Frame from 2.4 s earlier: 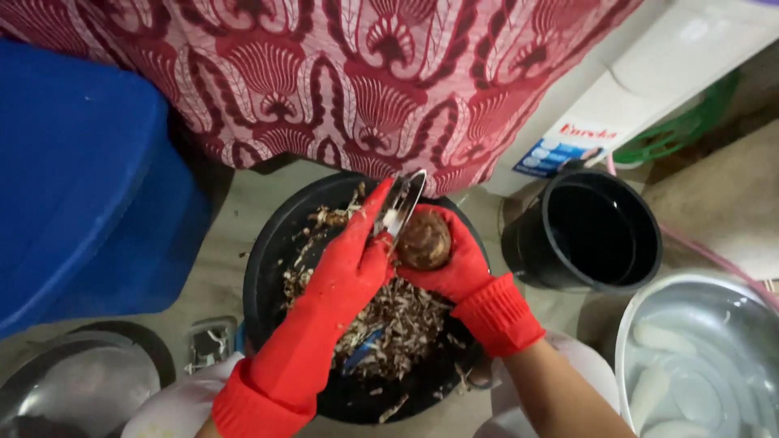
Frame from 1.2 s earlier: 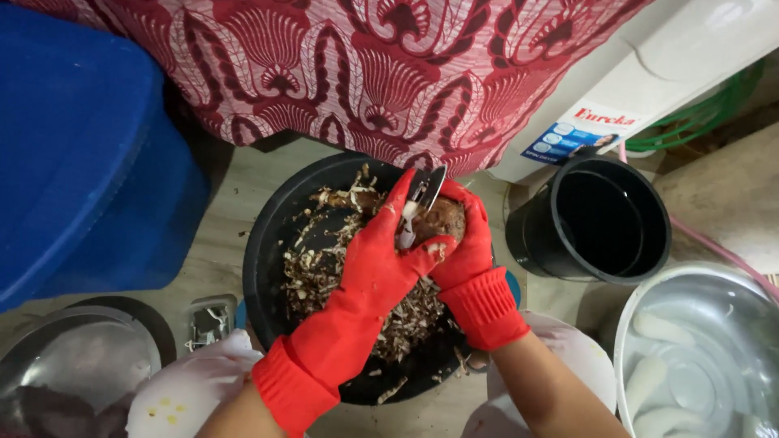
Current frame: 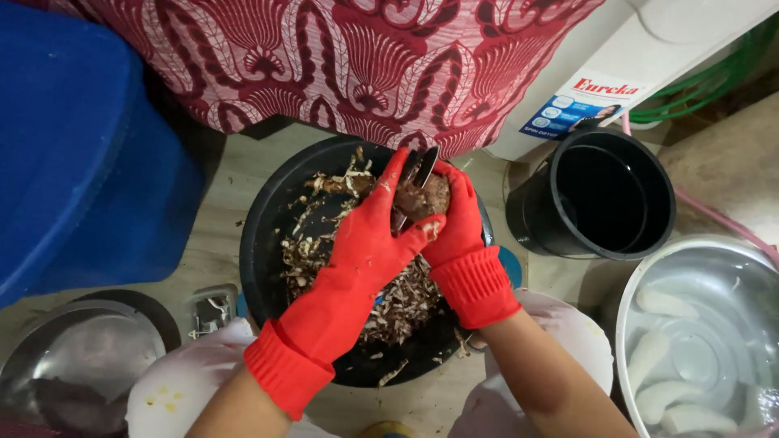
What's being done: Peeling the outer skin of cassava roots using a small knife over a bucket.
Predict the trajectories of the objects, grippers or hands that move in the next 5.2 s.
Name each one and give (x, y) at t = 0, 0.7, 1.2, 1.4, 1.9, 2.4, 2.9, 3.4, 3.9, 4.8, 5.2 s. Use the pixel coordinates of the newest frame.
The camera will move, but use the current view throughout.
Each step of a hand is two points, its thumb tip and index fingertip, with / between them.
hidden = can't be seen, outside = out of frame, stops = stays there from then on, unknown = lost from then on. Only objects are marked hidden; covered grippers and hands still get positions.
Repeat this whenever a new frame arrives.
brown cassava root: (427, 197) (414, 201) (413, 198) (414, 205) (426, 198) (452, 187) (450, 195) (447, 200) (453, 200) (455, 197) (460, 197)
small yellow-handled knife: (409, 197) (410, 196) (406, 195) (404, 201) (353, 197) (358, 214) (417, 192) (422, 193) stops
left hand: (439, 218)/(400, 146) (435, 222)/(385, 150) (427, 217)/(383, 155) (426, 220)/(390, 154) (384, 190)/(354, 149) (356, 189)/(345, 159) (454, 235)/(405, 133) (463, 250)/(419, 143) (475, 241)/(424, 142) (461, 243)/(416, 146) (462, 243)/(416, 149)
right hand: (403, 209)/(429, 165) (398, 231)/(419, 180) (402, 229)/(424, 179) (396, 241)/(417, 187) (395, 234)/(421, 175) (472, 168)/(450, 162) (473, 159)/(435, 156) (471, 161)/(427, 159) (479, 166)/(435, 160) (484, 163)/(447, 156) (489, 168)/(450, 156)

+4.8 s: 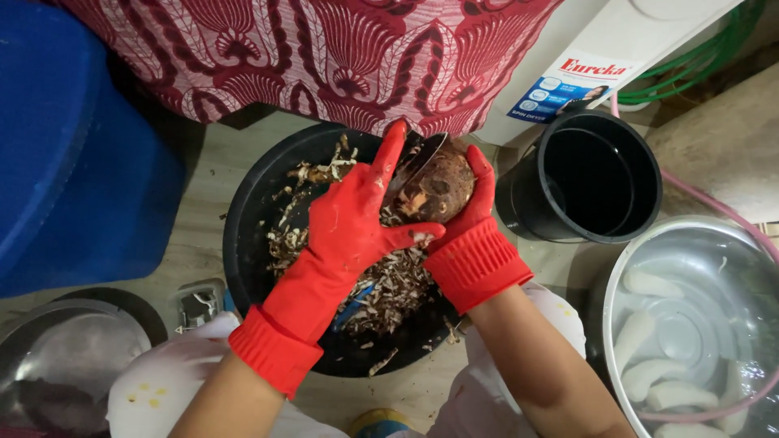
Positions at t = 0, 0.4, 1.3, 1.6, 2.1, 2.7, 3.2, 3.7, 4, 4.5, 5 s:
brown cassava root: (439, 185) (445, 184) (447, 187) (443, 185) (443, 185) (448, 189) (437, 199) (435, 195) (430, 216) (426, 259) (431, 275)
small yellow-handled knife: (404, 180) (407, 182) (425, 202) (419, 194) (413, 189) (324, 259) (314, 271) (314, 271) hidden hidden hidden
blue vegetable peeler: (353, 307) (353, 307) (353, 307) (353, 307) (353, 307) (353, 307) (353, 307) (360, 279) (358, 238) (409, 263) (421, 280)
left hand: (446, 232)/(396, 132) (446, 233)/(397, 135) (447, 219)/(433, 154) (442, 221)/(428, 148) (431, 204)/(413, 149) (340, 258)/(327, 250) (368, 307)/(357, 304) (361, 294)/(350, 288) (352, 255)/(354, 248) (378, 274)/(377, 253) (387, 292)/(384, 272)
right hand: (469, 149)/(431, 143) (474, 154)/(434, 142) (480, 151)/(431, 140) (476, 154)/(425, 144) (475, 172)/(431, 154) (485, 155)/(433, 162) (461, 174)/(418, 185) (458, 180)/(422, 182) (444, 196)/(426, 204) (453, 241)/(421, 250) (444, 253)/(412, 262)

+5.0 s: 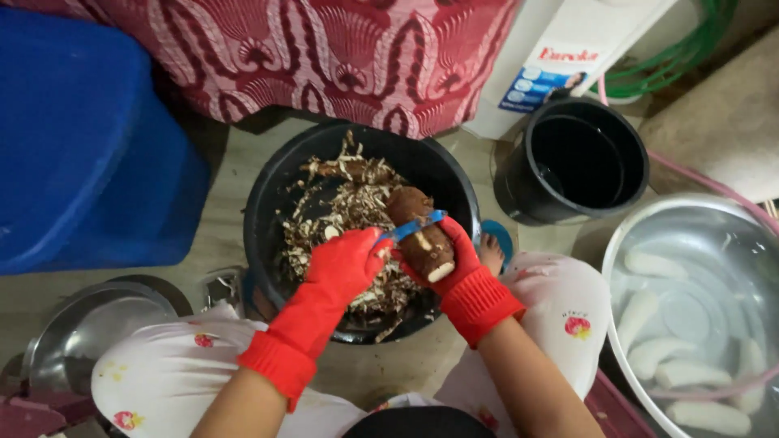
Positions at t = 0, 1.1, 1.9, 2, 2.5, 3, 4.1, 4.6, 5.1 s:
brown cassava root: (421, 234) (407, 245) (410, 241) (411, 244) (399, 263) (413, 244) (413, 253) (418, 243) (416, 237)
small yellow-handled knife: hidden (324, 260) (389, 244) (388, 249) (374, 265) (398, 264) hidden (394, 224) (396, 231)
blue vegetable peeler: (408, 229) (378, 263) stops
left hand: (383, 250)/(381, 237) (346, 284)/(330, 283) (377, 272)/(373, 257) (374, 275)/(371, 254) (371, 236)/(366, 243) (399, 282)/(388, 261) (371, 224)/(372, 215) (394, 232)/(384, 208) (393, 245)/(390, 225)
right hand: (430, 211)/(404, 224) (414, 235)/(406, 241) (397, 250)/(424, 224) (396, 252)/(425, 223) (394, 278)/(418, 241) (429, 235)/(414, 239) (422, 233)/(407, 227) (441, 231)/(421, 232) (439, 227)/(418, 230)

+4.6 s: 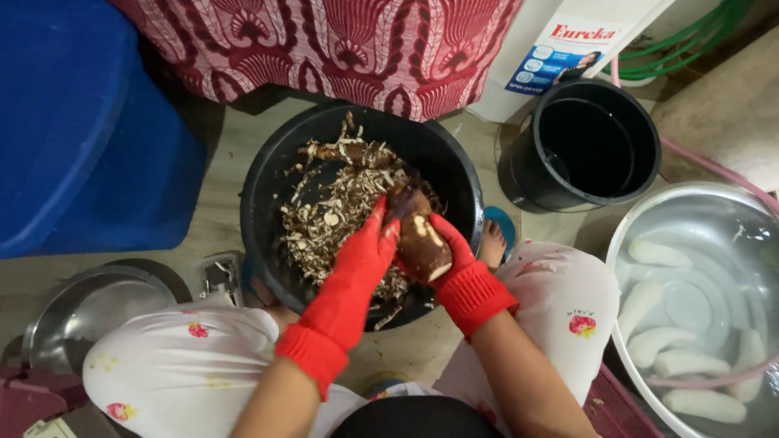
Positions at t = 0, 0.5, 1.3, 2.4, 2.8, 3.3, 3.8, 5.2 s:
brown cassava root: (419, 234) (417, 227) (420, 224) (423, 227) (422, 230) (429, 227) stops
small yellow-handled knife: (394, 214) (395, 222) (397, 237) (412, 270) (408, 254) (427, 273) (403, 262) (399, 246)
left hand: (394, 222)/(384, 197) (393, 236)/(390, 215) (394, 252)/(386, 222) (408, 283)/(401, 235) (409, 258)/(401, 215) (416, 289)/(414, 241) (393, 261)/(396, 233) (400, 262)/(400, 227)
right hand: (443, 222)/(421, 222) (441, 217)/(419, 220) (441, 203)/(409, 213) (444, 207)/(416, 212) (437, 208)/(416, 219) (443, 198)/(412, 213) (455, 203)/(422, 208) (454, 206)/(423, 206)

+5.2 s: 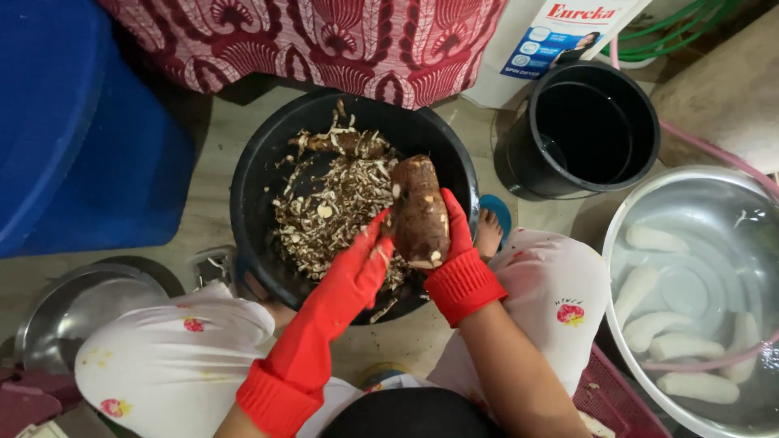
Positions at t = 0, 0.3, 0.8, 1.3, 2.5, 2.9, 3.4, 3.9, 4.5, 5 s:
brown cassava root: (420, 212) (416, 212) (413, 225) (416, 214) (403, 234) (427, 222) (420, 223) (404, 214) (406, 231) (404, 234)
small yellow-handled knife: (387, 237) (403, 268) (388, 226) (405, 242) (329, 233) (323, 255) stops
blue vegetable peeler: (367, 246) (367, 246) (367, 246) (367, 246) (367, 246) (367, 246) (356, 222) (382, 179) (404, 240) (364, 205)
left hand: (388, 254)/(388, 217) (400, 280)/(396, 228) (392, 242)/(383, 198) (409, 249)/(395, 203) (347, 232)/(335, 225) (353, 271)/(345, 266) (367, 262)/(360, 264) (367, 222)/(368, 214) (380, 254)/(373, 240) (356, 224)/(348, 220)
right hand: (444, 193)/(413, 195) (443, 188)/(396, 194) (431, 190)/(395, 201) (425, 200)/(407, 198) (419, 202)/(388, 218) (440, 192)/(409, 205) (436, 196)/(408, 208) (407, 208)/(405, 195) (401, 244)/(408, 213) (403, 245)/(400, 221)

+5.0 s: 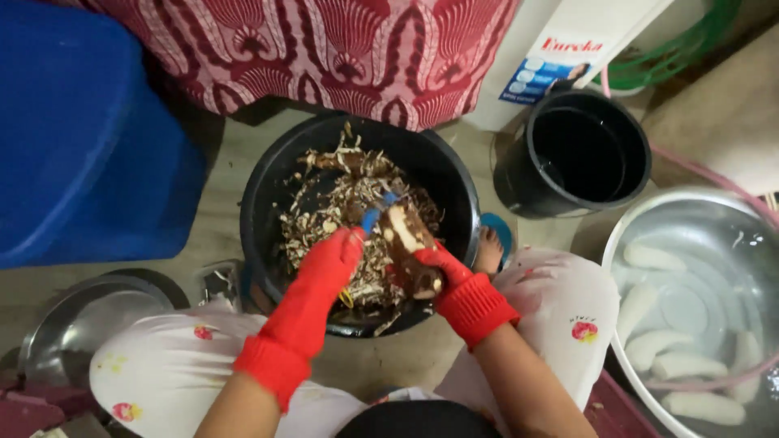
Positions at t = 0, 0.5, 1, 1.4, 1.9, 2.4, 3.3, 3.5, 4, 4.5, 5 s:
brown cassava root: (410, 246) (406, 253) (404, 264) (407, 249) (410, 244) (403, 248) (394, 254) (400, 251) (401, 241) (400, 250) (393, 231)
blue vegetable peeler: (375, 214) (350, 205) (350, 209) (376, 210) (409, 252) (397, 246) (353, 204) (397, 244) (372, 217) (388, 229) (363, 238)
left hand: (364, 237)/(355, 234) (342, 225)/(348, 242) (342, 224)/(348, 237) (357, 228)/(357, 230) (383, 264)/(376, 255) (377, 253)/(369, 261) (352, 220)/(340, 223) (381, 255)/(368, 262) (364, 233)/(352, 241) (375, 236)/(363, 243) (365, 236)/(374, 238)
right hand: (410, 255)/(406, 234) (416, 261)/(399, 231) (421, 257)/(400, 239) (406, 269)/(409, 225) (397, 270)/(414, 223) (388, 275)/(406, 221) (386, 293)/(407, 233) (387, 287)/(411, 229) (390, 287)/(410, 228) (391, 282)/(415, 220) (384, 281)/(401, 219)

